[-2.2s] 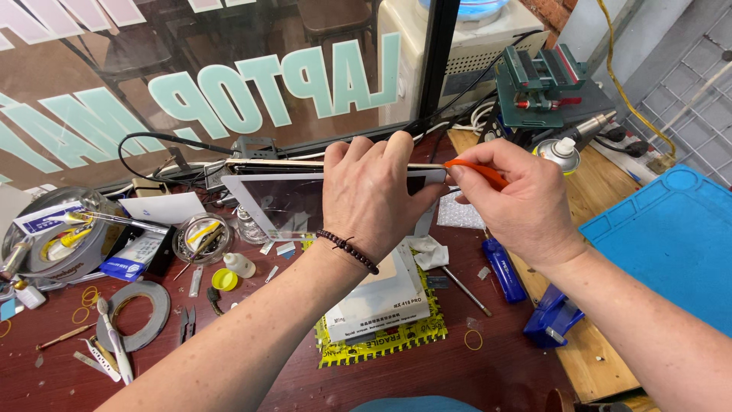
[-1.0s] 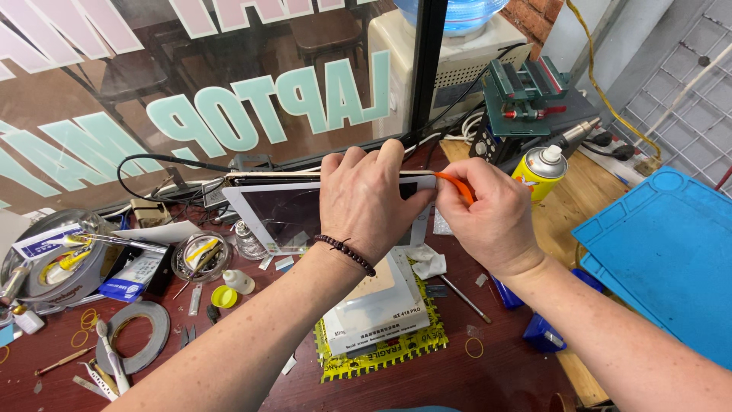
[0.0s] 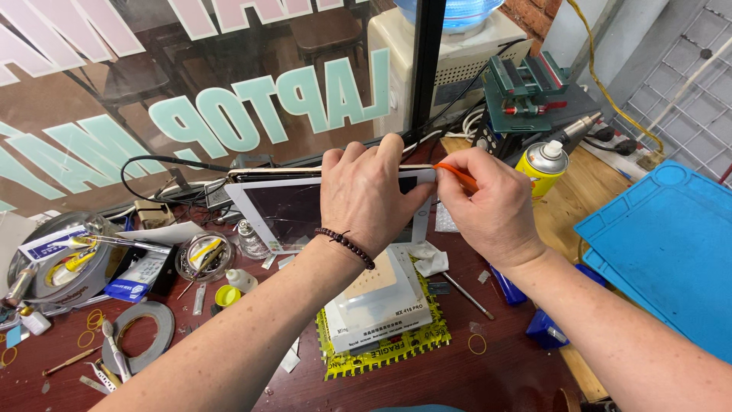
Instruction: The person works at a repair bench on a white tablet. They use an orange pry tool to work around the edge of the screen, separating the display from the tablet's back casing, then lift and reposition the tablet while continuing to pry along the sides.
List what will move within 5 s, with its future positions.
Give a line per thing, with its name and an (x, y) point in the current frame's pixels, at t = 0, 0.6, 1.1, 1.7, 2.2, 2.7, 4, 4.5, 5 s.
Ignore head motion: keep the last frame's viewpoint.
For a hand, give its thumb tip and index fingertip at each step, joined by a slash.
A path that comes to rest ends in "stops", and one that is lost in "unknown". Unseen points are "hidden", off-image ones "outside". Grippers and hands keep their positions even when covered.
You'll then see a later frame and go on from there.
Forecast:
white tablet with gold back: (323, 209) (327, 209) (325, 210) (325, 208) (328, 217) (325, 228) (326, 211) stops
orange pry tool: (459, 176) (450, 168) (455, 175) (457, 179) (483, 188) (465, 198) (457, 176) stops
left hand: (428, 185)/(396, 165) (428, 181)/(398, 160) (430, 188)/(396, 164) (431, 191)/(397, 167) (433, 208)/(400, 182) (434, 227)/(400, 203) (431, 190)/(397, 168) stops
right hand: (443, 169)/(449, 167) (441, 165)/(447, 161) (442, 170)/(447, 168) (443, 176)/(449, 172) (489, 171)/(459, 182) (461, 201)/(456, 191) (445, 174)/(446, 171) (441, 170)/(450, 170) (438, 172)/(447, 173)

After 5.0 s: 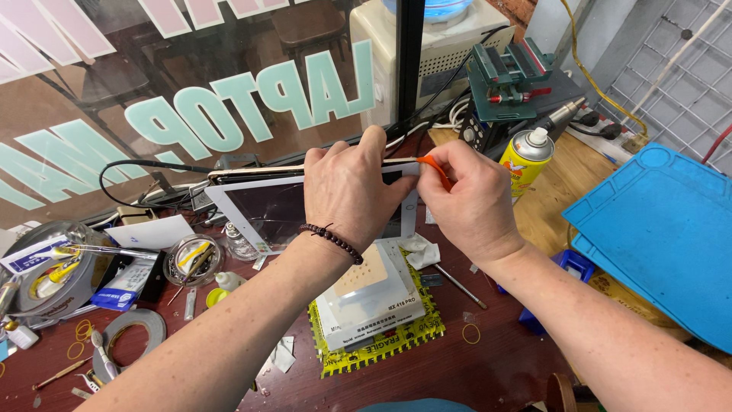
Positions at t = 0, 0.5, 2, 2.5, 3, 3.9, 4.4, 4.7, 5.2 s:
orange pry tool: (437, 169) (439, 173) (442, 198) (445, 169) (439, 171) (433, 176) (440, 172) (437, 187) (453, 179)
left hand: (412, 180)/(381, 159) (413, 182)/(380, 162) (412, 189)/(377, 166) (414, 186)/(378, 163) (411, 186)/(377, 162) (412, 185)/(379, 159) (415, 191)/(379, 165) (414, 192)/(378, 168) (414, 197)/(378, 174)
right hand: (423, 165)/(431, 166) (424, 168)/(433, 167) (430, 196)/(437, 194) (430, 164)/(438, 163) (426, 169)/(436, 167) (424, 176)/(434, 177) (430, 171)/(435, 165) (425, 188)/(429, 183) (438, 176)/(444, 176)

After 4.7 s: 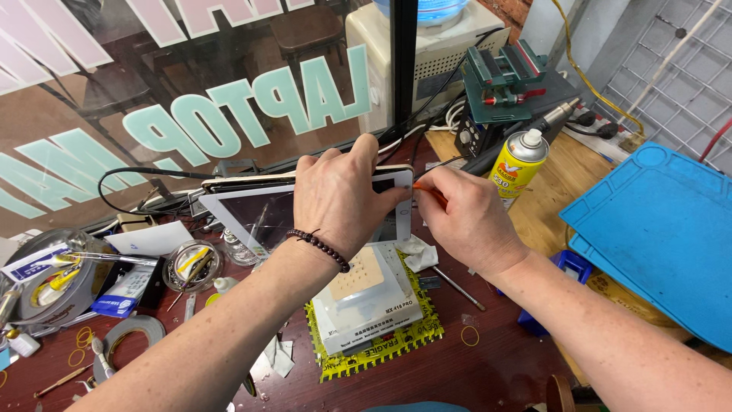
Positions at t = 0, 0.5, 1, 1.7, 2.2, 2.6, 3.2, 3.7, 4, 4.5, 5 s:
orange pry tool: (429, 190) (443, 182) (436, 184) (438, 184) (437, 190) (436, 208) (436, 215) (433, 259) stops
left hand: (406, 195)/(370, 172) (405, 200)/(369, 178) (405, 199)/(370, 178) (406, 196)/(368, 173) (406, 199)/(370, 176) (407, 201)/(369, 180) (404, 200)/(365, 182) (401, 202)/(367, 182) (385, 203)/(353, 170) (327, 210)/(293, 186) (328, 206)/(291, 184)
right hand: (417, 191)/(420, 186) (428, 179)/(434, 179) (423, 181)/(423, 173) (425, 180)/(427, 176) (427, 187)/(431, 182) (430, 208)/(433, 206) (430, 216)/(434, 203) (419, 194)/(416, 174) (406, 191)/(398, 168) (400, 197)/(397, 172) (396, 187)/(396, 173)

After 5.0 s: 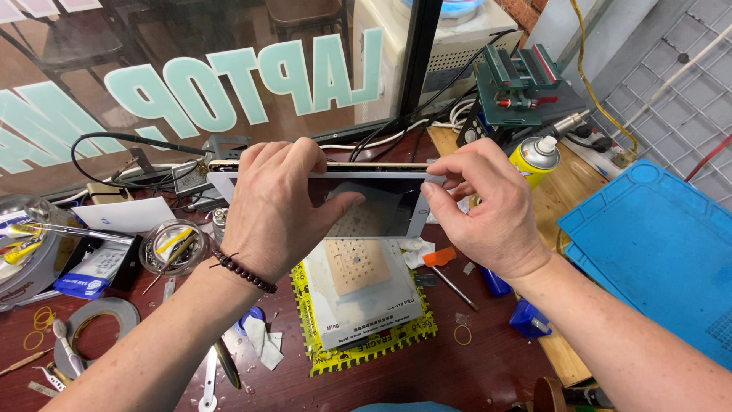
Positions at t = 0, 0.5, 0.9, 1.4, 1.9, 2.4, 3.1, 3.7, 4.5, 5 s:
white tablet with gold back: (326, 201) (333, 192) (342, 175) (325, 224) (316, 197) (345, 205) (346, 205) (347, 201) (334, 200) (339, 202)
left hand: (353, 199)/(318, 172) (191, 143)/(259, 172) (242, 164)/(279, 174) (239, 188)/(260, 188) (251, 145)/(248, 135) (294, 110)/(292, 127) (288, 107)/(301, 124) (288, 106)/(303, 123) (289, 120)/(297, 128) (296, 120)/(285, 120)
right hand: (428, 185)/(432, 171) (426, 173)/(430, 145) (423, 137)/(423, 119) (415, 213)/(409, 218) (406, 237)/(401, 245) (392, 267)/(389, 274) (302, 135)/(287, 132) (289, 123)/(272, 91) (318, 165)/(297, 116) (350, 194)/(325, 168)

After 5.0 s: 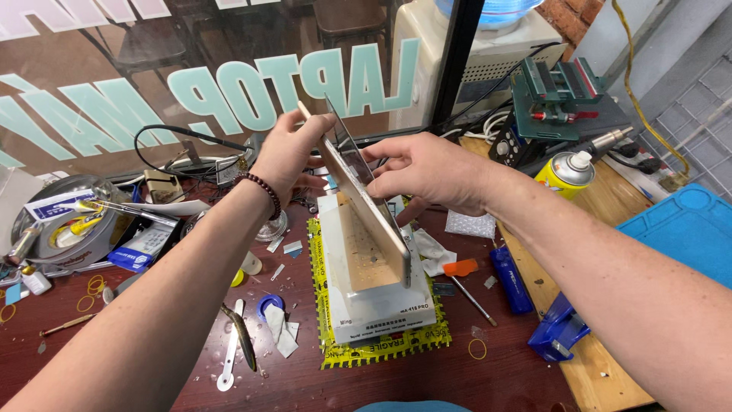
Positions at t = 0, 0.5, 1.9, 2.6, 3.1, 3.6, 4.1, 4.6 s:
white tablet with gold back: (361, 200) (363, 203) (366, 182) (369, 188) (369, 189) (370, 187) (363, 188) (363, 187)
orange pry tool: (460, 268) (460, 268) (453, 226) (476, 186) (472, 183) (472, 200) (466, 234) (457, 236)
left hand: (328, 121)/(319, 121) (391, 263)/(388, 160) (405, 221)/(394, 156) (444, 227)/(390, 175) (452, 221)/(400, 178) (443, 219)/(407, 169) (418, 234)/(415, 179) (421, 237)/(416, 173)
right hand: (370, 191)/(350, 167) (371, 189)/(356, 174) (461, 231)/(449, 220) (468, 166)/(460, 164) (454, 167)/(452, 164) (455, 198)/(448, 191) (443, 223)/(449, 224) (437, 230)/(444, 233)

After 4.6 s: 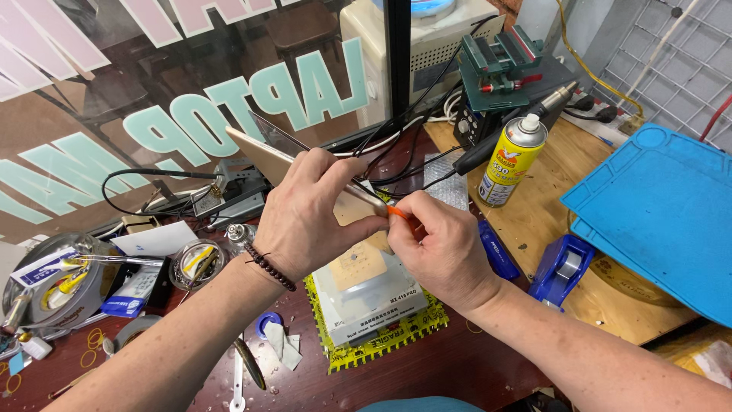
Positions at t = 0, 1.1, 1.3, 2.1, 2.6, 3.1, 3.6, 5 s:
white tablet with gold back: (315, 189) (317, 187) (317, 188) (316, 188) (317, 187) (317, 188) (320, 192) (298, 188)
orange pry tool: (404, 216) (408, 223) (404, 221) (394, 228) (393, 211) (394, 218) (394, 225) (382, 231)
left hand: (380, 226)/(362, 166) (377, 191)/(357, 180) (377, 193)/(356, 180) (376, 196)/(353, 180) (378, 194)/(341, 192) (378, 194)/(344, 195) (368, 190)/(343, 194) (328, 194)/(330, 196)
right hand: (393, 216)/(400, 217) (391, 222)/(396, 220) (390, 223)/(394, 222) (394, 237)/(393, 229) (392, 219)/(398, 212) (397, 223)/(395, 221) (399, 231)/(402, 229) (350, 199)/(338, 196)

